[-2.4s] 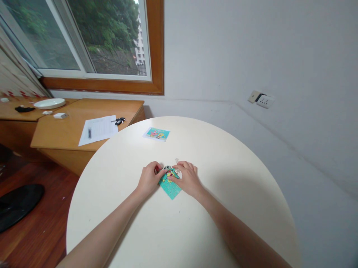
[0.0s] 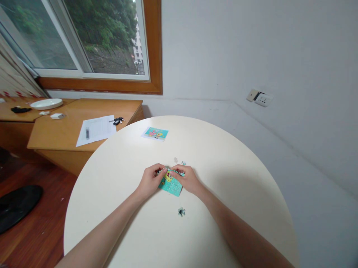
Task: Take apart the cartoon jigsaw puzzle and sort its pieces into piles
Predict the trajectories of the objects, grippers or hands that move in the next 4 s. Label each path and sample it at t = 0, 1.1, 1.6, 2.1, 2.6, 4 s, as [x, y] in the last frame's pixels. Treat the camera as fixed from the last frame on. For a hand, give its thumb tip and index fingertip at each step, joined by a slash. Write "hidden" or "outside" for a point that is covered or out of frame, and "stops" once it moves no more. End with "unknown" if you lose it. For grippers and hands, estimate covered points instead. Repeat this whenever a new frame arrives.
left hand: [168, 170]/[168, 173] [165, 166]/[163, 171] [162, 169]/[164, 164] [170, 175]/[168, 177] [169, 180]/[170, 173] [167, 172]/[165, 176]
right hand: [170, 172]/[169, 174] [172, 170]/[170, 171] [165, 185]/[164, 170] [171, 173]/[169, 170] [173, 170]/[170, 167] [168, 177]/[169, 180]

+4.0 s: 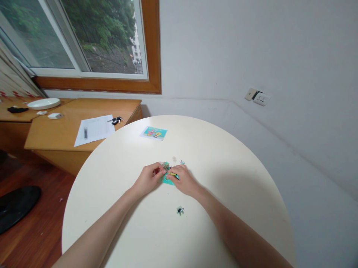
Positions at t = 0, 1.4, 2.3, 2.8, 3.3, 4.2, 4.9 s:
left hand: [165, 171]/[163, 175] [164, 169]/[165, 170] [165, 169]/[164, 175] [162, 166]/[159, 172] [164, 168]/[163, 171] [166, 171]/[167, 171] [162, 168]/[163, 166]
right hand: [167, 175]/[167, 179] [169, 171]/[166, 171] [168, 174]/[170, 177] [170, 170]/[171, 172] [172, 168]/[172, 168] [169, 171]/[167, 174] [165, 179]/[169, 176]

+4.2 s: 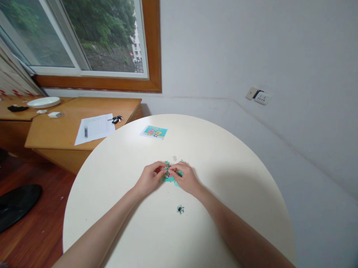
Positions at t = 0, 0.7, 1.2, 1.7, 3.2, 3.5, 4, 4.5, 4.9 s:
teal cartoon jigsaw puzzle: [174, 177] [174, 175] [173, 176] [177, 180] [177, 181] [177, 181] [180, 183] [180, 183] [180, 180]
left hand: [167, 170]/[168, 170] [162, 167]/[164, 165] [166, 171]/[162, 179] [165, 169]/[163, 173] [165, 168]/[163, 173] [164, 168]/[163, 173] [161, 167]/[158, 172] [165, 168]/[159, 173] [165, 170]/[161, 172]
right hand: [169, 170]/[168, 173] [165, 178]/[169, 175] [165, 180]/[168, 176] [170, 171]/[168, 171] [172, 169]/[170, 170] [172, 169]/[170, 170] [172, 169]/[169, 170] [178, 164]/[174, 163] [175, 188]/[172, 166]

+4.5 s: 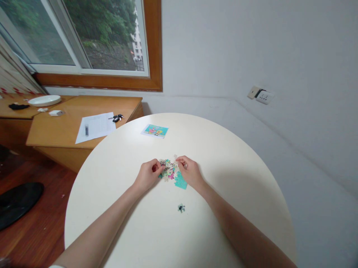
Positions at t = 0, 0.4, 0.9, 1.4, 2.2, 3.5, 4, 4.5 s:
teal cartoon jigsaw puzzle: [181, 181] [181, 178] [181, 176] [182, 175] [179, 177] [172, 171] stops
left hand: [165, 166]/[160, 172] [166, 169]/[162, 171] [164, 166]/[156, 171] [159, 161]/[160, 165] [173, 174]/[171, 171] [167, 164]/[164, 167] [170, 166]/[165, 162] [170, 167]/[165, 164]
right hand: [179, 163]/[175, 162] [176, 187]/[172, 165] [176, 187]/[173, 163] [178, 179]/[175, 161] [175, 170]/[175, 154] [167, 169]/[170, 164] stops

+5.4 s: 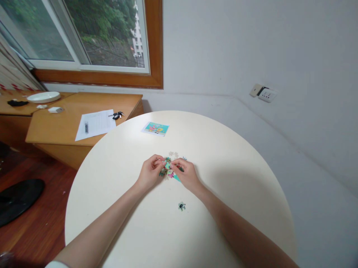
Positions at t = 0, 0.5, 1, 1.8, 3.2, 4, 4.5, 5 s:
teal cartoon jigsaw puzzle: [173, 171] [174, 173] [180, 176] [180, 176] [179, 171] [175, 168] [174, 169] [172, 165]
left hand: [169, 162]/[165, 162] [167, 163]/[163, 164] [165, 161]/[164, 163] [165, 161]/[163, 163] [172, 171]/[169, 174] [172, 175]/[170, 167] [171, 174]/[169, 169] [167, 164]/[167, 169]
right hand: [171, 165]/[169, 167] [171, 166]/[169, 169] [173, 162]/[171, 163] [179, 165]/[180, 161] [179, 165]/[179, 166] [175, 166]/[175, 161] [174, 170]/[173, 167] [175, 165]/[175, 165]

